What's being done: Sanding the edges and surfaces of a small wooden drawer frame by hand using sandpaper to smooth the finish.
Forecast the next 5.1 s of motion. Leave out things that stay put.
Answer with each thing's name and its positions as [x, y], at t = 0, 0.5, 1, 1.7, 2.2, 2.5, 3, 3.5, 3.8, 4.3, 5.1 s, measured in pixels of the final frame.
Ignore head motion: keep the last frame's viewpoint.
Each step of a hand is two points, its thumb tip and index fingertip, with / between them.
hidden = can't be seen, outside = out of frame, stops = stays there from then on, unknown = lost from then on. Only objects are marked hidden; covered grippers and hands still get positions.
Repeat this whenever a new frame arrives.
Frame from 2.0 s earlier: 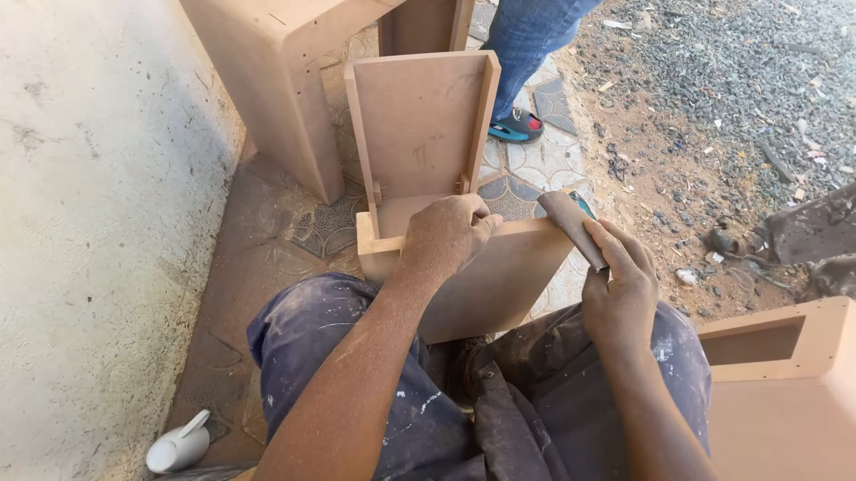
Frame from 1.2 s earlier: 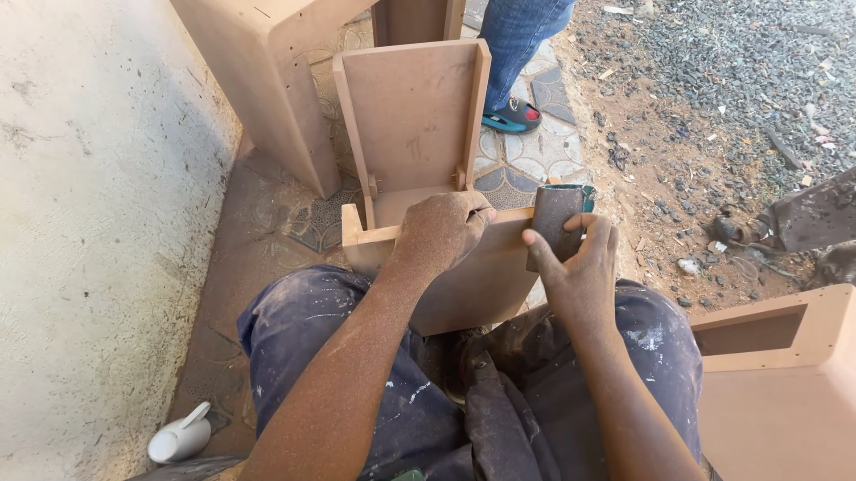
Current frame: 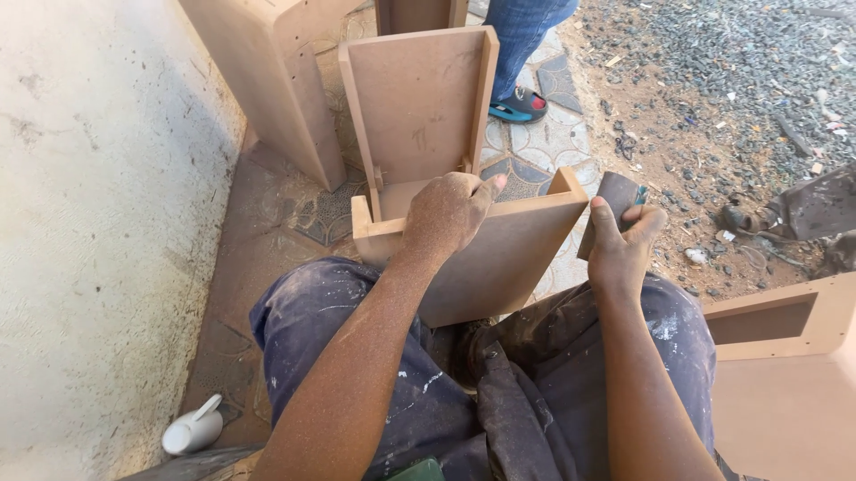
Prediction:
folded sandpaper: [613, 211] [602, 219] [549, 231] [518, 243] [568, 228] [508, 244] [558, 233] [511, 243] [568, 227] [598, 223] [548, 235]
left hand: [496, 179]/[483, 215] [499, 206]/[487, 215] [494, 195]/[484, 213] [492, 182]/[482, 206] [495, 185]/[479, 204] [498, 188]/[481, 206] [496, 190]/[482, 207] [496, 190]/[482, 211] [495, 190]/[482, 212] [497, 192]/[483, 213] [497, 171]/[480, 216]
right hand: [596, 203]/[626, 217] [599, 198]/[646, 199] [540, 209]/[569, 217] [492, 224]/[530, 232] [555, 205]/[579, 222] [476, 235]/[516, 237] [543, 208]/[569, 226] [479, 235]/[519, 239] [553, 208]/[575, 225] [582, 203]/[604, 220] [524, 216]/[550, 228]

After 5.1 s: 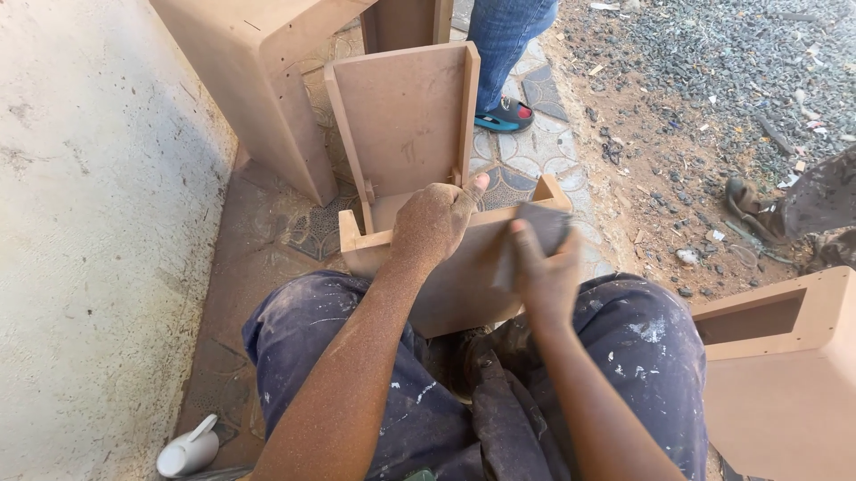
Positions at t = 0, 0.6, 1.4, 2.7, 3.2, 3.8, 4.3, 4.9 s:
folded sandpaper: [532, 240] [551, 231] [531, 226] [522, 196] [518, 198] [517, 208] [503, 221] [530, 218]
left hand: [480, 180]/[466, 224] [479, 187]/[463, 224] [532, 223]/[513, 209] [523, 224]/[529, 172] [507, 228]/[508, 178] [484, 225]/[502, 205] [476, 224]/[490, 222] [517, 214]/[528, 212]
right hand: [508, 223]/[535, 233] [532, 211]/[553, 222] [558, 199]/[537, 219] [602, 203]/[603, 203] [564, 206]/[572, 204] [558, 203]/[567, 203] [563, 199]/[553, 190] [574, 198]/[555, 189]

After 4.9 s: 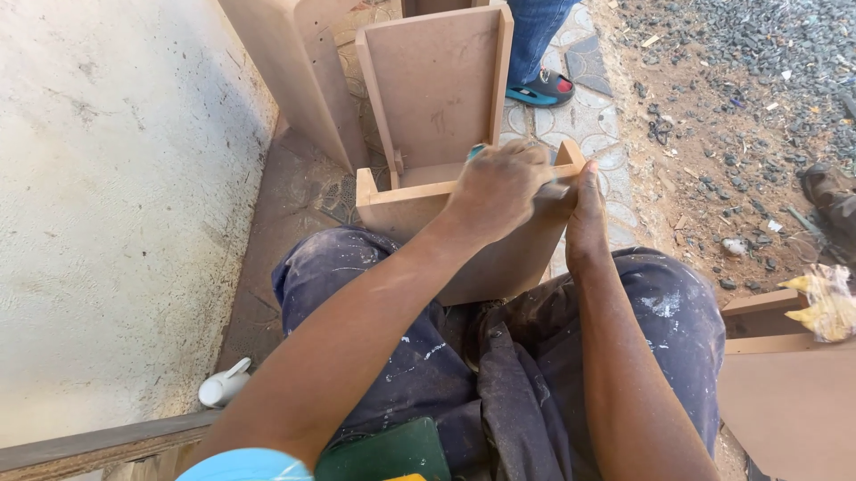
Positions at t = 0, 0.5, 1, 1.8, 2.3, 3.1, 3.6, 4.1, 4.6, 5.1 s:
folded sandpaper: [542, 187] [510, 201] [548, 179] [486, 175] [518, 193] [543, 160] [515, 189] [516, 193] [481, 167] [547, 162]
left hand: [529, 182]/[540, 180] [494, 195]/[513, 205] [530, 181]/[550, 185] [525, 195]/[538, 201] [505, 204]/[515, 210] [527, 181]/[537, 158] [510, 198]/[515, 192] [500, 195]/[523, 189] [525, 196]/[539, 192] [536, 178]/[537, 164]
right hand: [590, 167]/[574, 159] [603, 138]/[555, 143] [562, 126]/[552, 152] [563, 134]/[556, 159] [566, 128]/[555, 160] [561, 126]/[552, 152] [567, 123]/[553, 161] [567, 125]/[551, 164] [566, 126]/[549, 164] [566, 118]/[557, 159]

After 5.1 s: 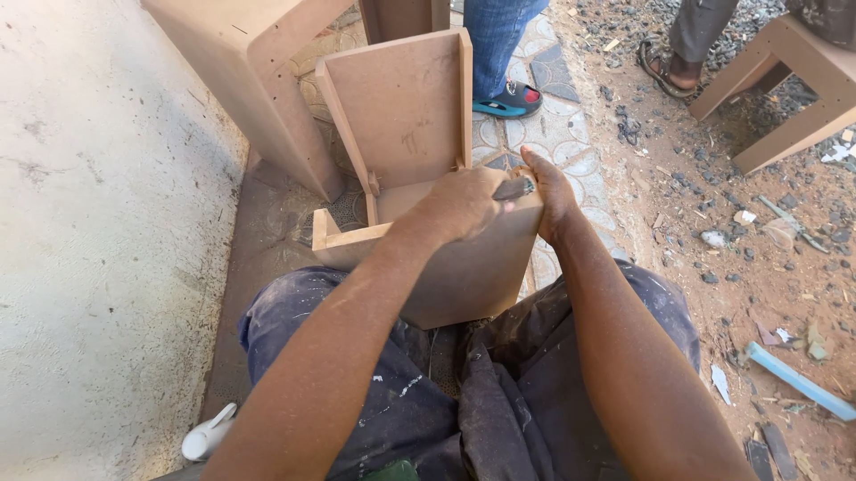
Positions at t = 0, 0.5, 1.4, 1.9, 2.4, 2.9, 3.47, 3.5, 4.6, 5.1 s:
folded sandpaper: [512, 188] [449, 192] [486, 176] [458, 183] [464, 199] [513, 205] [458, 230] [472, 226] [559, 190] [535, 184]
small wooden drawer frame: [417, 206] [417, 206] [414, 207] [388, 198] [388, 198] [388, 198] [396, 201] [395, 202] [396, 203] [390, 201]
left hand: [503, 205]/[503, 190] [514, 225]/[511, 190] [488, 202]/[479, 176] [454, 146]/[452, 150] [464, 163]/[452, 189] [488, 176]/[485, 176] [461, 175]/[476, 187] [459, 175]/[474, 187] [485, 231]/[477, 212] [477, 226]/[469, 217]
right hand: [527, 142]/[523, 183] [529, 142]/[519, 181] [514, 174]/[521, 176] [468, 191]/[487, 170] [460, 200]/[493, 173] [478, 218]/[494, 201] [455, 253]/[484, 212] [460, 249]/[489, 211] [532, 206]/[556, 183] [517, 207]/[536, 178]

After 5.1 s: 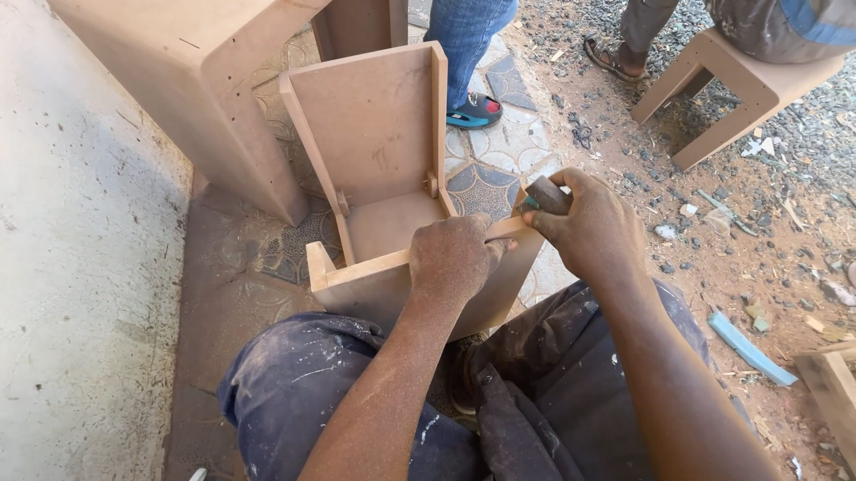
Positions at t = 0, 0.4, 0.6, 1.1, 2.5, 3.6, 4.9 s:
folded sandpaper: [547, 198] [541, 197] [552, 188] [560, 189] [507, 216] [497, 222] [534, 206]
left hand: [492, 244]/[478, 234] [490, 241]/[482, 236] [490, 240]/[481, 235] [498, 240]/[479, 238] [471, 263]/[447, 228] [461, 260]/[437, 203] [477, 249]/[455, 232]
right hand: [532, 222]/[546, 191] [534, 221]/[548, 192] [538, 216]/[553, 191] [549, 219]/[557, 189] [534, 235]/[513, 210] [517, 222]/[483, 224] [539, 256]/[521, 196]

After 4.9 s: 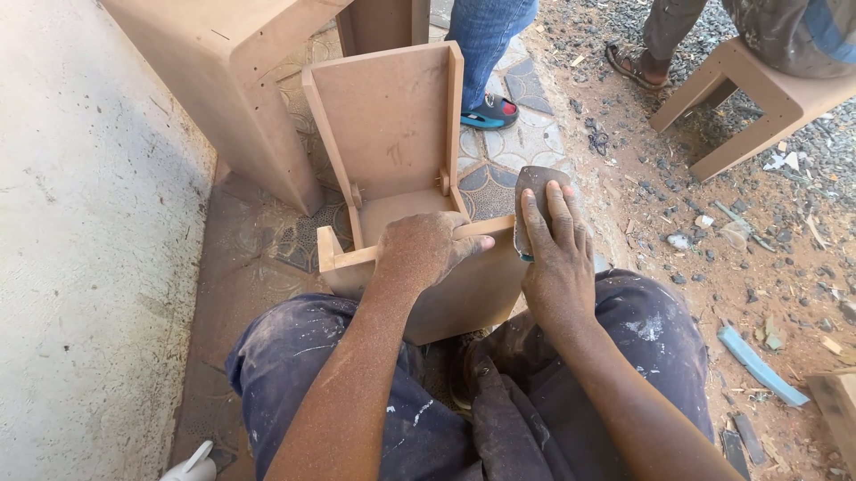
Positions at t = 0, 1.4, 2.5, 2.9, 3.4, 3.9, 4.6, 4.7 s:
folded sandpaper: [540, 203] [590, 207] [580, 222] [560, 241] [590, 219] [551, 229] [555, 223] [557, 223]
left hand: [481, 242]/[462, 225] [514, 249]/[539, 214] [493, 227]/[499, 221] [482, 232]/[476, 224] [468, 244]/[466, 229] [461, 246]/[464, 232] [468, 242]/[464, 231] [471, 241]/[467, 232]
right hand: [543, 253]/[527, 193] [581, 228]/[601, 196] [593, 219]/[610, 222] [556, 230]/[566, 233] [585, 222]/[581, 195] [558, 222]/[542, 210] [569, 226]/[547, 214] [571, 227]/[546, 215]

